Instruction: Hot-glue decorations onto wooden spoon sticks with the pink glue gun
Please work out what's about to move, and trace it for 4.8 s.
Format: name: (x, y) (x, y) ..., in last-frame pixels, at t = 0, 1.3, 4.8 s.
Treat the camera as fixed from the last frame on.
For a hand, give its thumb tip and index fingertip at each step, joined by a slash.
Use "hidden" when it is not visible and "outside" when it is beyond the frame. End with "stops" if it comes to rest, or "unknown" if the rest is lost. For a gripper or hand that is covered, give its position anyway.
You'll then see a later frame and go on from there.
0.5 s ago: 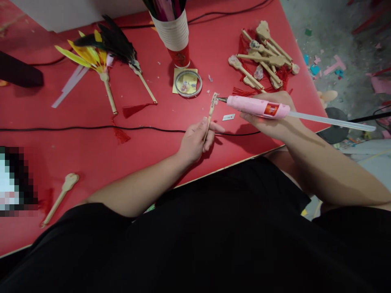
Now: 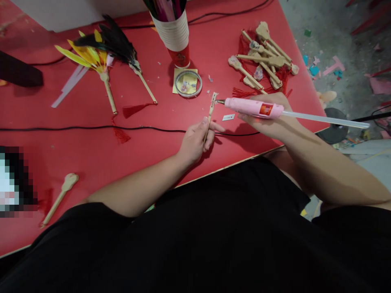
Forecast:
pink hot glue gun: (253, 107) (240, 94) (231, 88)
wooden spoon stick with red tassel: (210, 117) (203, 116) (186, 101)
left hand: (204, 109)/(221, 133) (200, 113)/(209, 136) (177, 87)/(188, 104)
right hand: (236, 115)/(247, 119) (224, 110)/(233, 108) (213, 96)/(219, 99)

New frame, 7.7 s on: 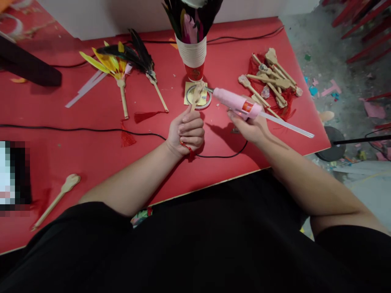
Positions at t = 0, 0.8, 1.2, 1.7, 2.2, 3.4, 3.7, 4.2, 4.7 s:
pink hot glue gun: (237, 103) (235, 94) (240, 92) (238, 94) (234, 99) (235, 100) (231, 105) (239, 102) (240, 113)
wooden spoon stick with red tassel: (194, 107) (192, 109) (199, 115) (196, 113) (190, 112) (202, 113) (204, 112) stops
left hand: (187, 105)/(185, 121) (188, 102)/(187, 121) (199, 103)/(196, 123) (197, 100)/(195, 122) (188, 98)/(189, 120) (198, 104)/(197, 128) (201, 106)/(197, 129) (206, 105)/(201, 128) (209, 107)/(204, 129)
right hand: (222, 112)/(230, 110) (221, 102)/(227, 112) (228, 98)/(231, 112) (228, 100)/(228, 113) (223, 108)/(226, 118) (225, 108)/(226, 107) (220, 113)/(227, 114) (227, 110)/(239, 113) (226, 123)/(243, 125)

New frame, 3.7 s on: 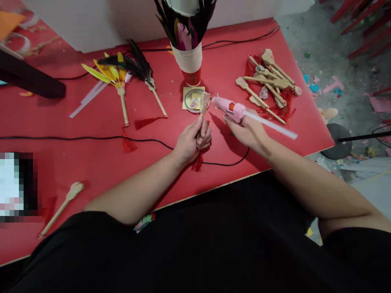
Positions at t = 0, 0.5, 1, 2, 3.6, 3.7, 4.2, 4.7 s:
pink hot glue gun: (229, 107) (236, 104) (237, 116) (238, 113) (239, 113) (239, 112) (240, 111) (272, 81)
left hand: (199, 110)/(196, 133) (203, 109)/(200, 132) (206, 110)/(202, 133) (206, 109)/(203, 132) (206, 110)/(203, 133) (207, 109)/(202, 133) (207, 110)/(202, 134) (212, 125)/(208, 145)
right hand: (218, 117)/(224, 117) (224, 113)/(237, 116) (223, 126)/(241, 127) (225, 124)/(242, 121) (226, 126)/(239, 119) (226, 125)/(240, 119) (226, 122)/(239, 120) (254, 92)/(253, 89)

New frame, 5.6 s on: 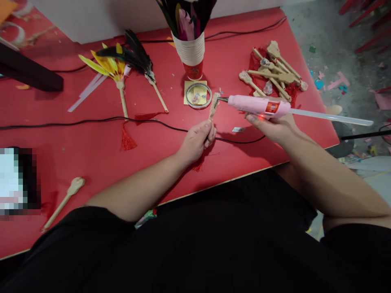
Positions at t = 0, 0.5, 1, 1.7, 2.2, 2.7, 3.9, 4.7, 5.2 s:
pink hot glue gun: (258, 106) (256, 107) (250, 114) (254, 113) (257, 113) (255, 113) (270, 86) (258, 102) (253, 110)
wooden spoon stick with red tassel: (211, 115) (211, 115) (209, 114) (213, 118) (210, 116) (212, 115) (218, 123) (212, 116) (213, 116)
left hand: (212, 118)/(208, 139) (213, 114)/(208, 138) (211, 115)/(207, 139) (215, 121)/(209, 143) (212, 115)/(205, 139) (214, 120)/(208, 140) (219, 128)/(210, 149) (215, 116)/(214, 127) (216, 119)/(219, 125)

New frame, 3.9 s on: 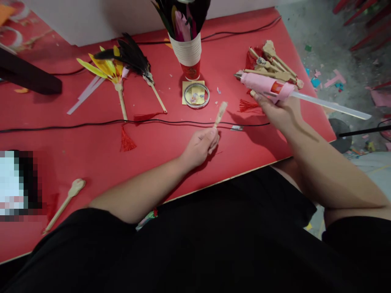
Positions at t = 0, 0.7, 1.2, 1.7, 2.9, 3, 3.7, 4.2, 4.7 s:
pink hot glue gun: (266, 85) (255, 101) (251, 109) (258, 117) (262, 113) (262, 113) (261, 113) (261, 111) (260, 116)
wooden spoon stick with red tassel: (217, 122) (211, 115) (212, 116) (211, 118) stops
left hand: (218, 126)/(209, 148) (214, 115)/(213, 127) (214, 118)/(218, 124) (211, 120)/(219, 125) (210, 117)/(213, 132) (211, 118)/(213, 132) (210, 116)/(215, 131) (211, 120)/(217, 124) (210, 116)/(214, 127)
right hand: (247, 99)/(253, 94) (238, 114)/(241, 106) (229, 118)/(238, 118) (234, 125)/(242, 127) (236, 118)/(243, 124) (236, 119)/(243, 122) (236, 120)/(245, 126) (235, 120)/(245, 124) (235, 123)/(243, 123)

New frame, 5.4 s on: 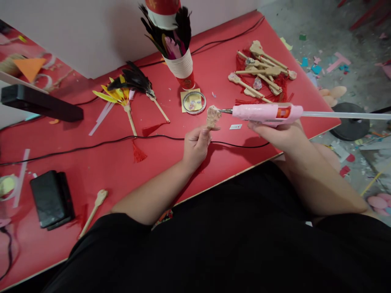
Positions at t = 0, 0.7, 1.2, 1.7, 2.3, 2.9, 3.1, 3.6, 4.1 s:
pink hot glue gun: (266, 113) (269, 111) (270, 111) (268, 110) (265, 110) (261, 108) (256, 105) (259, 101) (237, 120)
wooden spoon stick with red tassel: (210, 124) (212, 125) (213, 126) (213, 126) (213, 126) (212, 125) (207, 116) (122, 158) (84, 180)
left hand: (207, 123)/(216, 132) (211, 129)/(215, 133) (213, 131)/(217, 132) (213, 131)/(219, 131) (214, 131)/(218, 131) (214, 131)/(217, 131) (206, 122)/(211, 124) (129, 165)/(122, 173) (95, 176)/(90, 186)
right hand: (241, 126)/(252, 120) (246, 126)/(259, 129) (247, 127)/(257, 128) (244, 125)/(252, 130) (241, 126)/(250, 128) (244, 124)/(250, 130) (245, 113)/(247, 126) (247, 109)/(250, 122) (223, 132)/(235, 138)

